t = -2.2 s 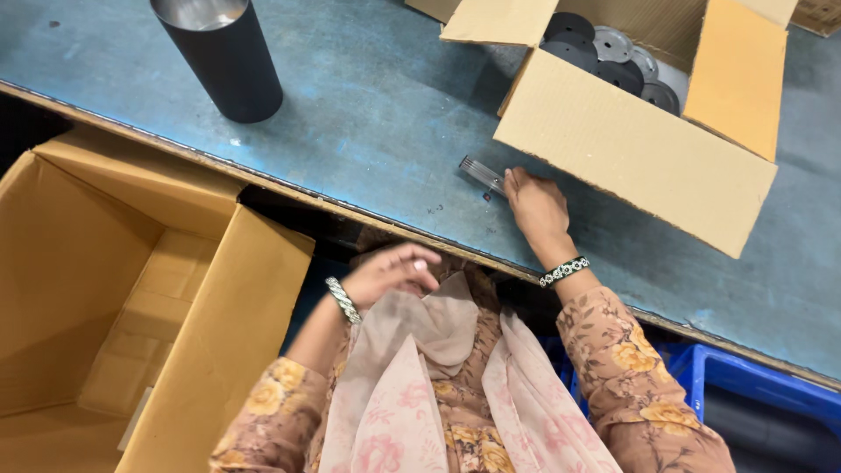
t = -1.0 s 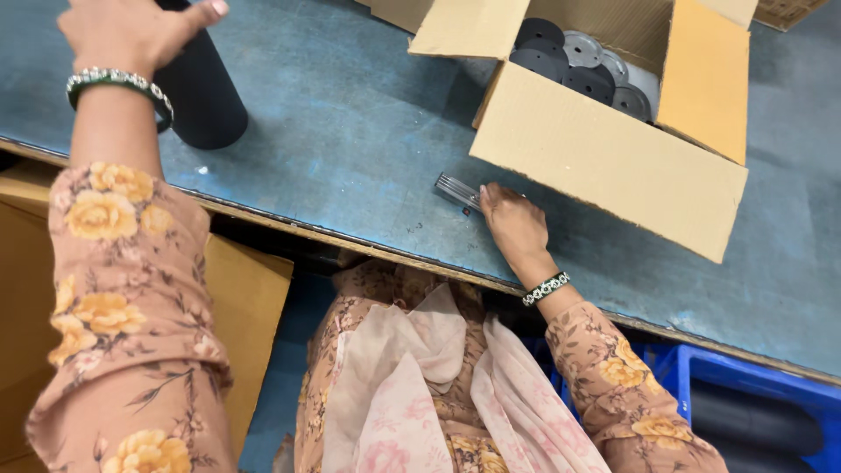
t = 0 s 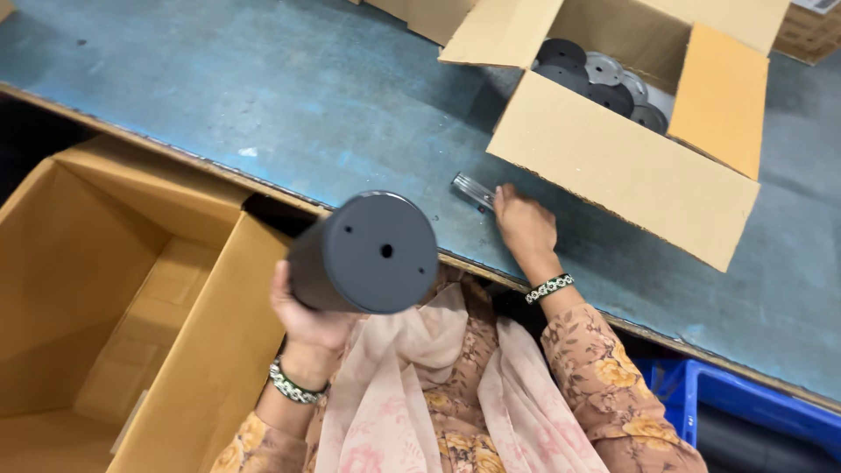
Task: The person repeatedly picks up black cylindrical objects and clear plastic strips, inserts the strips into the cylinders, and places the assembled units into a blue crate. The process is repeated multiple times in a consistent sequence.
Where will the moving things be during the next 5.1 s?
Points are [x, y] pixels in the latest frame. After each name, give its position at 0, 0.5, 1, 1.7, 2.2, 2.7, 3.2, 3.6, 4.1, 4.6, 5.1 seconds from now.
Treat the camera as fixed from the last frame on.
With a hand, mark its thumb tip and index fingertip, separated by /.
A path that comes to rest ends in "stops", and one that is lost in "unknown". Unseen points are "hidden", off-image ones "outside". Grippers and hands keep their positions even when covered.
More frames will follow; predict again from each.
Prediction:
black cylindrical housing: [344, 260] [304, 257] [228, 257] [402, 308] [403, 307] [402, 306] [412, 306] [400, 316] [402, 315] [402, 300] [401, 301]
clear plastic strip with two pins: [480, 194] [496, 210] [516, 220] [488, 280] [469, 282] [462, 280] [479, 281] [459, 285] [454, 282] [460, 263] [485, 259]
black round cap with three holes: [382, 251] [312, 228] [226, 243] [457, 312] [460, 311] [460, 313] [460, 317] [459, 320] [459, 325] [462, 304] [452, 299]
left hand: [279, 260]/[327, 228] [243, 264]/[300, 229] [181, 268]/[238, 212] [339, 286]/[368, 261] [343, 289]/[368, 265] [344, 289]/[367, 264] [355, 308]/[371, 264] [352, 298]/[377, 275] [347, 302]/[375, 278] [345, 293]/[371, 267] [337, 288]/[376, 268]
right hand: [500, 190]/[507, 199] [504, 220]/[500, 220] [520, 218]/[510, 219] [486, 293]/[477, 275] [476, 299]/[469, 269] [467, 303]/[464, 269] [474, 292]/[479, 260] [458, 303]/[467, 268] [452, 305]/[461, 264] [461, 284]/[467, 251] [485, 277]/[486, 246]

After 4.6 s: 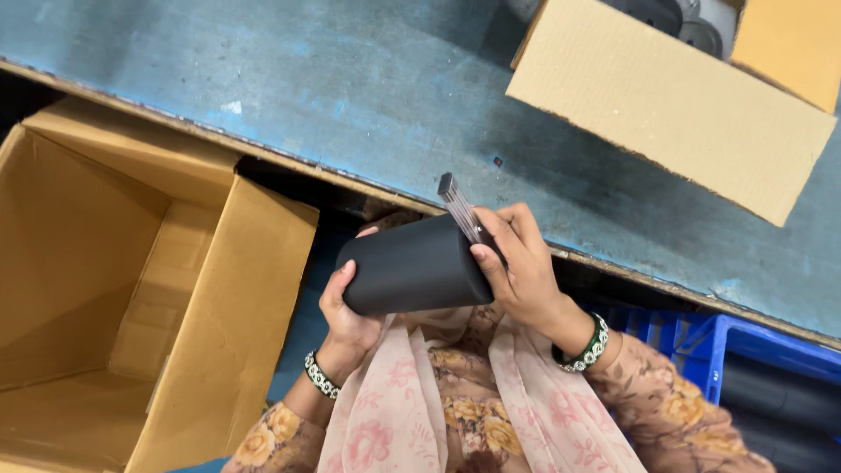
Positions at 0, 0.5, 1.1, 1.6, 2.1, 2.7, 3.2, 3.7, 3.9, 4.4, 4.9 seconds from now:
black cylindrical housing: [411, 267] [410, 268] [416, 273] [422, 273] [467, 292] [471, 307] [466, 306] [467, 299] [448, 289] [412, 286] [418, 294]
clear plastic strip with two pins: [472, 227] [501, 223] [471, 234] [482, 234] [523, 282] [516, 299] [519, 299] [521, 292] [512, 275] [532, 260] [550, 169]
left hand: [348, 264]/[375, 232] [339, 260]/[380, 234] [351, 265]/[384, 235] [360, 267]/[384, 239] [433, 350]/[388, 237] [458, 361]/[447, 267] [440, 357]/[428, 273] [438, 349]/[426, 268] [423, 341]/[401, 263] [351, 295]/[363, 245] [360, 281]/[402, 271]
right hand: [475, 251]/[479, 212] [502, 244]/[501, 207] [476, 254]/[473, 214] [478, 244]/[475, 208] [524, 252]/[491, 250] [520, 250]/[477, 262] [527, 251]/[481, 257] [523, 243]/[485, 249] [523, 229]/[491, 242] [525, 214]/[493, 216] [530, 215]/[532, 190]

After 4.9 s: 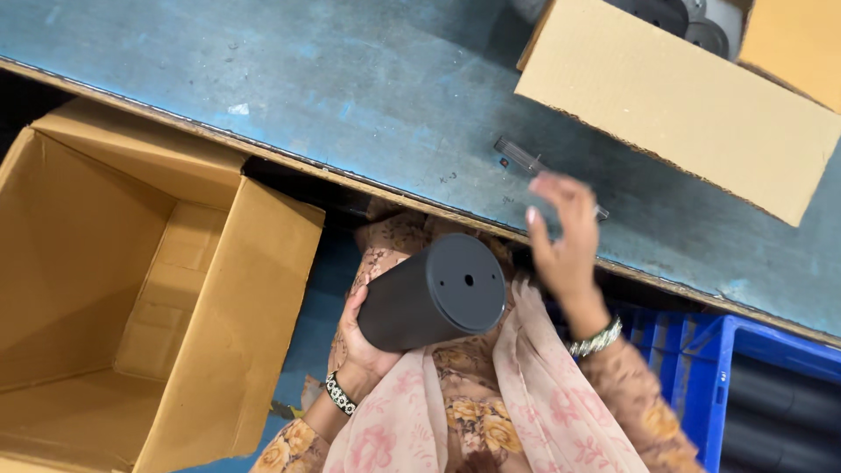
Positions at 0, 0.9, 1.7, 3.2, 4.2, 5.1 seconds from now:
black cylindrical housing: [420, 298] [447, 310] [473, 246] [477, 237] [492, 238] [473, 310]
black round cap with three holes: [468, 281] [455, 305] hidden hidden hidden [475, 305]
left hand: [363, 286]/[404, 276] [398, 282]/[442, 287] [410, 274]/[456, 276] [462, 302]/[426, 241] [465, 312]/[442, 247] [479, 368]/[455, 248]
right hand: [530, 219]/[533, 194] [446, 367]/[456, 289] [514, 256]/[471, 243] [497, 284]/[468, 259] [537, 271]/[465, 250] [479, 331]/[480, 274]

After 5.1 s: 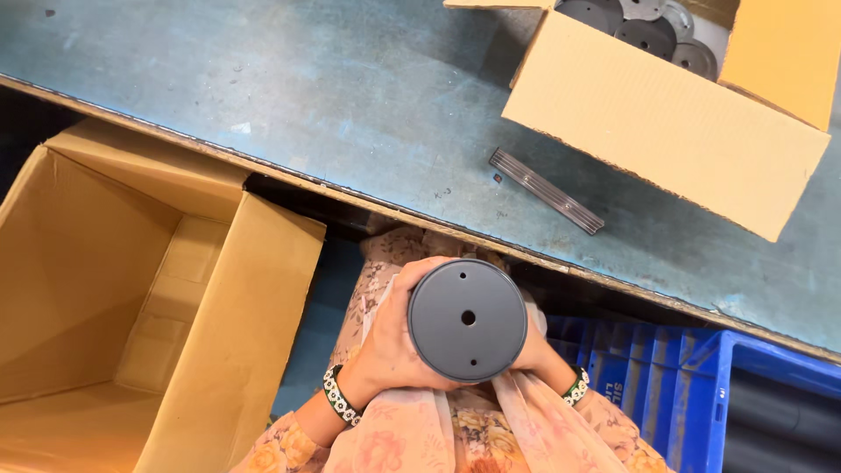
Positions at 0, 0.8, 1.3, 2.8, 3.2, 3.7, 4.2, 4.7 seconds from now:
black cylindrical housing: [467, 323] [443, 325] [424, 304] [438, 315] [432, 310] [437, 313] [435, 311] [440, 317]
clear plastic strip with two pins: [545, 191] [530, 175] [467, 276] [453, 296] [453, 281] [464, 315] [481, 306] [526, 180]
black round cap with three holes: [468, 318] [458, 318] [451, 304] [459, 307] [451, 299] [452, 305] [456, 306] [458, 313]
left hand: [470, 381]/[445, 261] [459, 379]/[425, 274] [448, 342]/[412, 266] [452, 350]/[422, 265] [452, 352]/[417, 263] [453, 360]/[424, 267] [456, 350]/[418, 268] [457, 368]/[423, 273]
right hand: [474, 345]/[475, 288] [535, 195]/[539, 166] [483, 298]/[472, 268] [472, 318]/[452, 286] [473, 314]/[466, 271] [485, 307]/[466, 287] [479, 318]/[474, 257] [535, 197]/[539, 176]

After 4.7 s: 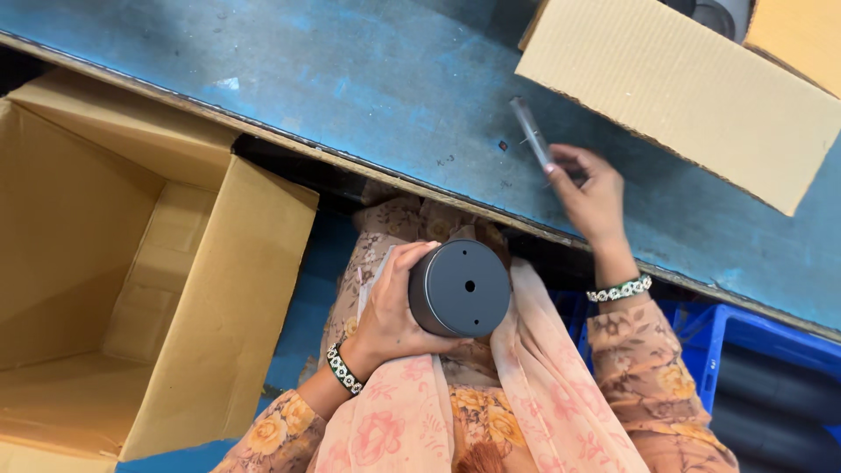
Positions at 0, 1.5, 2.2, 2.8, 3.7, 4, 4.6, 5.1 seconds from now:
black cylindrical housing: [449, 290] [462, 304] [470, 261] [646, 310] outside outside outside outside
clear plastic strip with two pins: [540, 147] [572, 144] stops
black round cap with three holes: [469, 286] outside hidden hidden hidden hidden hidden hidden
left hand: [466, 342]/[434, 244] [467, 355]/[444, 261] [482, 316]/[447, 218] [565, 368]/[594, 328] [456, 263]/[462, 261] [456, 264]/[460, 262] [458, 264]/[462, 264] [453, 274]/[458, 274]
right hand: [551, 166]/[556, 143] outside [570, 201]/[558, 195] [700, 357]/[666, 323] outside outside outside outside

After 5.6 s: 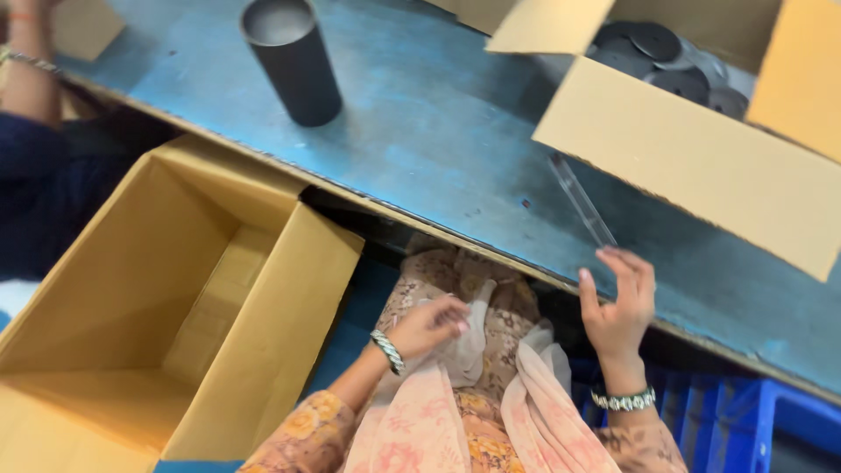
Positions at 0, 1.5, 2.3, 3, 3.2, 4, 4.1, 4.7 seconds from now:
clear plastic strip with two pins: [582, 202] [560, 212] [613, 249] [561, 359] [559, 357] [549, 363] [542, 359] [544, 344]
black cylindrical housing: [293, 62] [292, 93] [445, 320] [502, 343] [504, 351] [504, 349] [503, 346] [504, 335]
left hand: [461, 326]/[465, 310] [288, 132]/[295, 63] [446, 381]/[422, 294] [491, 396]/[475, 313] [492, 398]/[476, 316] [492, 398]/[478, 317] [492, 399]/[478, 316] [494, 386]/[480, 303]
right hand: [588, 275]/[606, 258] [563, 239]/[591, 212] [651, 250]/[660, 233] [540, 304]/[541, 284] [537, 301]/[539, 282] [526, 294]/[532, 279] [525, 293]/[530, 277] [534, 322]/[537, 295]

